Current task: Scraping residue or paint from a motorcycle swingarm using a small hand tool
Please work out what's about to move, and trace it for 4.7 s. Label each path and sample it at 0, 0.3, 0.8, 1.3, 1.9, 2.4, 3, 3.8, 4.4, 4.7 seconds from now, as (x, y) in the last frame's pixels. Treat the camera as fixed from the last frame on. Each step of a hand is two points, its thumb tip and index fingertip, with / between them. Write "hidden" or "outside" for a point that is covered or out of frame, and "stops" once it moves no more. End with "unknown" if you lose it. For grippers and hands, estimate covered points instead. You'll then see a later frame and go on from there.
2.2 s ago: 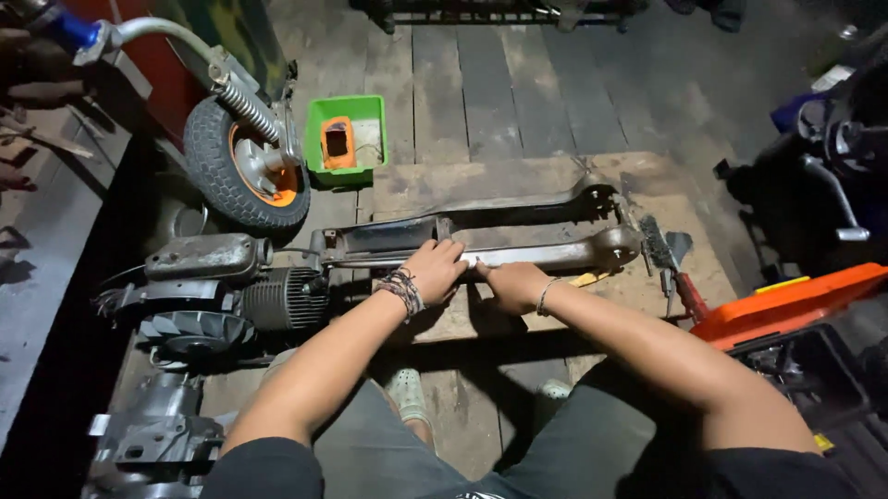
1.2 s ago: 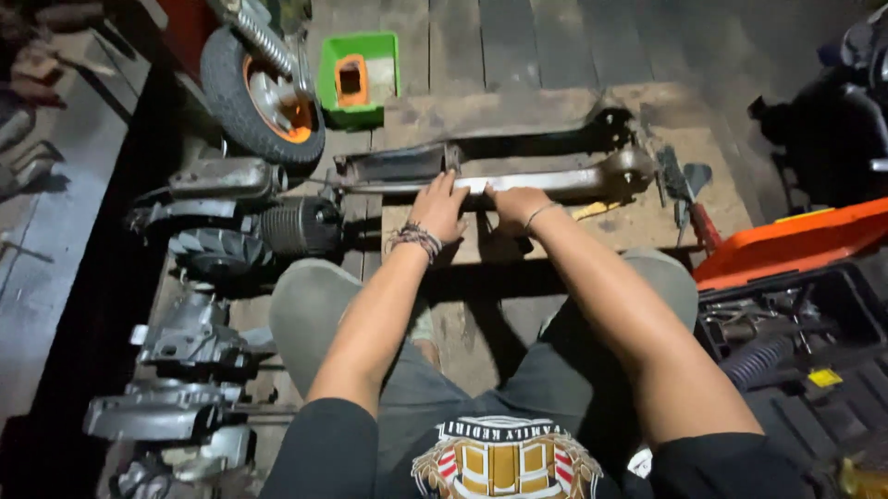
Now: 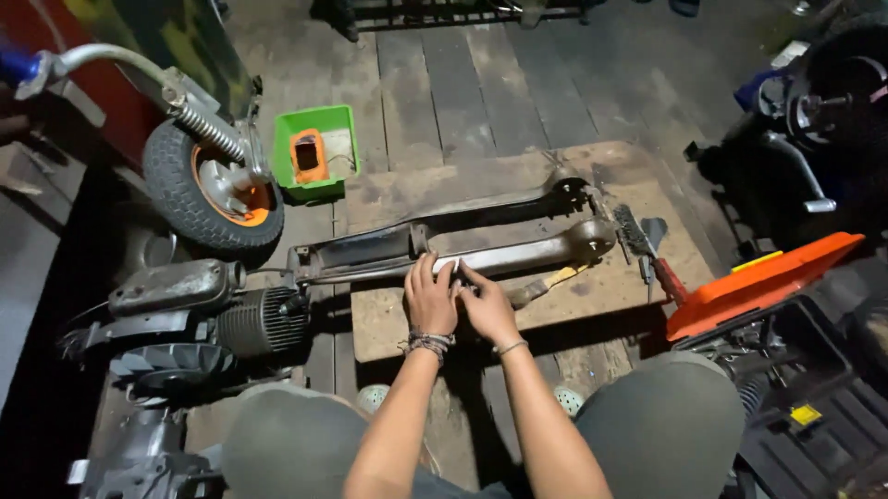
left hand: (458, 284)/(452, 265) (460, 277)/(457, 261) (461, 276)/(461, 261) (459, 275)/(450, 251) (462, 274)/(451, 253) (455, 277)/(444, 257) (454, 278)/(444, 258) (448, 274)/(445, 257) stops
right hand: (459, 291)/(456, 264) (461, 283)/(456, 261) (469, 282)/(465, 259) (477, 288)/(475, 263) (476, 288)/(473, 261) (473, 290)/(468, 264) (464, 295)/(461, 267) (462, 290)/(457, 262) (457, 292)/(451, 262) (455, 293)/(448, 264)

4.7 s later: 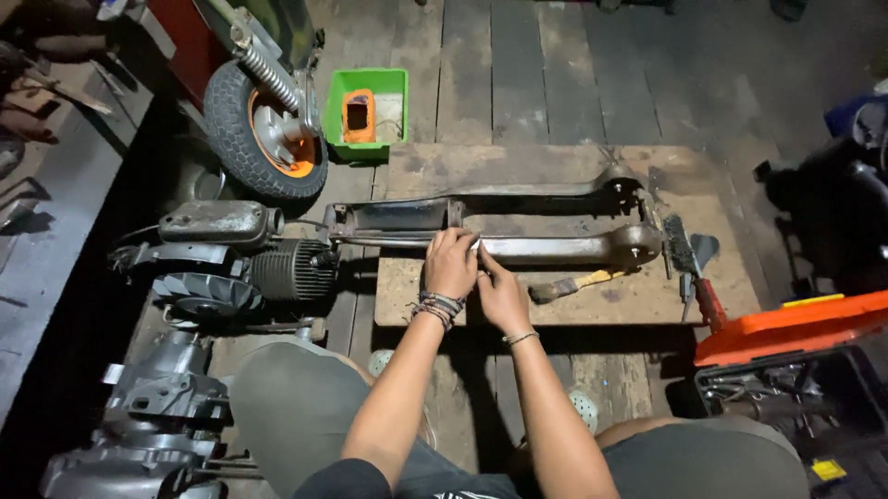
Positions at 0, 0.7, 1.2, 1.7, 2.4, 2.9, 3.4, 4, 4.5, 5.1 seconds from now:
thin metal scraper tool: (483, 265) (477, 263) (474, 270) (469, 269) (479, 267) (483, 269) (490, 269) (492, 269) (499, 265) (503, 268)
right hand: (482, 276)/(480, 245) (474, 275)/(472, 243) (472, 284)/(471, 252) (465, 279)/(465, 248) (474, 279)/(474, 249) (481, 282)/(481, 253) (486, 277)/(486, 247) (489, 280)/(489, 250) (495, 277)/(495, 246) (497, 277)/(497, 248)

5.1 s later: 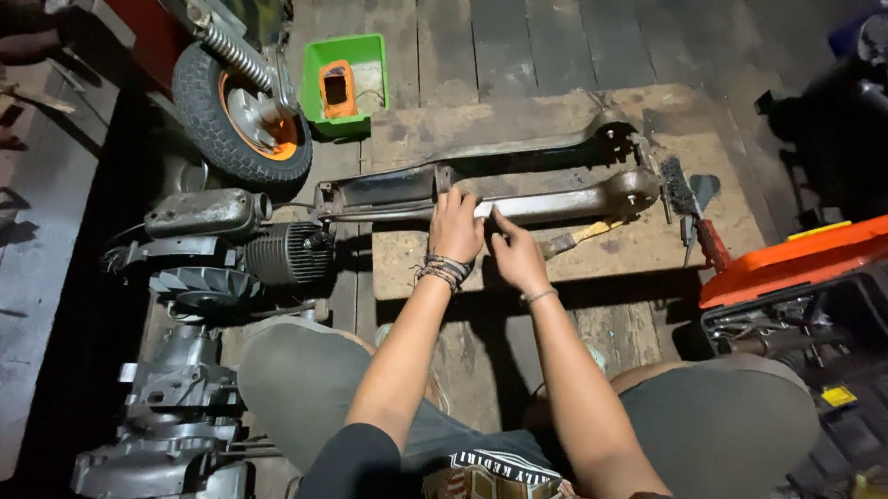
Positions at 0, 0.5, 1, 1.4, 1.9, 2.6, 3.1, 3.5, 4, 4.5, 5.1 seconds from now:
thin metal scraper tool: (497, 227) (503, 230) (493, 225) (487, 226) (482, 229) (476, 227) (483, 232) (490, 230) (498, 225) stops
right hand: (491, 237)/(489, 207) (497, 239)/(494, 214) (494, 233)/(490, 208) (486, 237)/(482, 208) (483, 238)/(479, 208) (475, 238)/(471, 210) (483, 240)/(479, 213) (486, 235)/(485, 208) stops

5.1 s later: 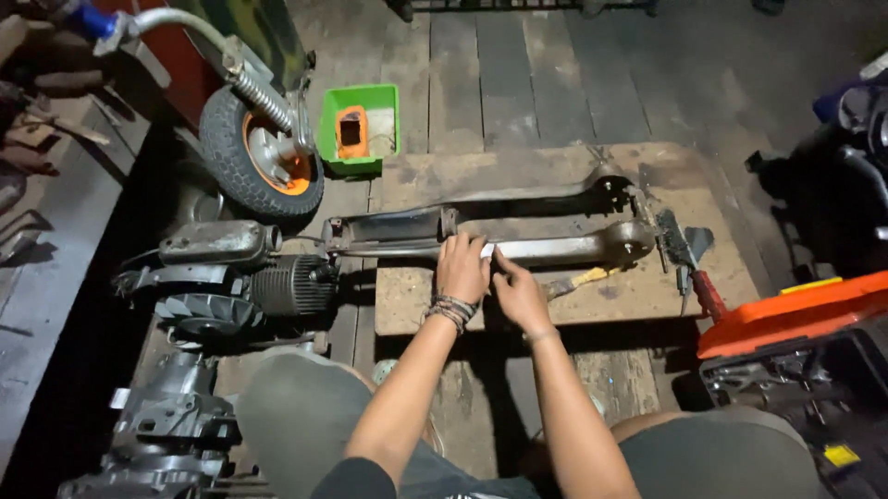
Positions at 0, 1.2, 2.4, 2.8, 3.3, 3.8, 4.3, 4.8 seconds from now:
thin metal scraper tool: (497, 266) (593, 283) (566, 267) (566, 263) (568, 263) (573, 262) (574, 262) (582, 265)
left hand: (486, 261)/(482, 242) (562, 273)/(556, 242) (543, 265)/(545, 237) (545, 268)/(545, 237) (546, 270)/(545, 240) stops
right hand: (495, 277)/(493, 250) (583, 288)/(601, 262) (556, 274)/(562, 253) (561, 271)/(566, 250) (562, 273)/(568, 253) (567, 270)/(572, 250) (568, 266)/(573, 249) (573, 276)/(578, 256)

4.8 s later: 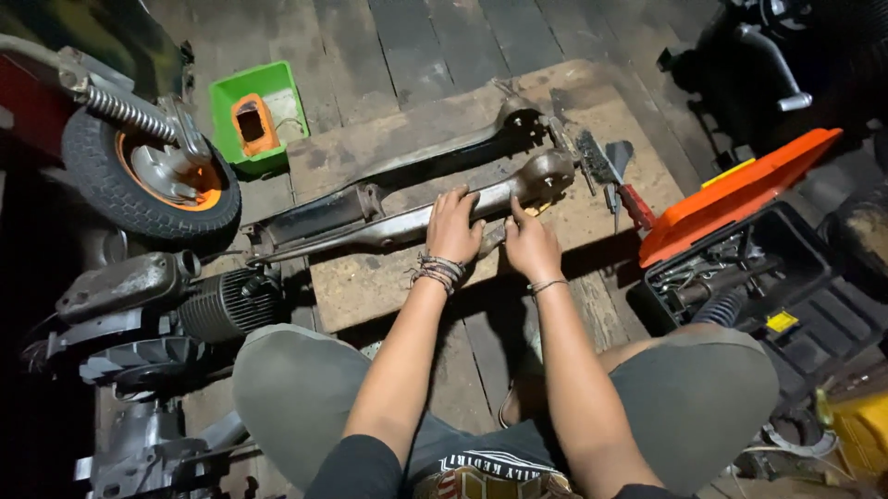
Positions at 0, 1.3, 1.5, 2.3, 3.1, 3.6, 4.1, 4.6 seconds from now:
thin metal scraper tool: (512, 211) (507, 212) (506, 211) (495, 213) (505, 211) (506, 212) (494, 224) (505, 220)
right hand: (505, 224)/(508, 202) (505, 214)/(508, 193) (503, 217)/(505, 197) (484, 225)/(492, 201) (495, 222)/(503, 197) (497, 227)/(504, 199) (489, 233)/(490, 207) (496, 234)/(499, 201)

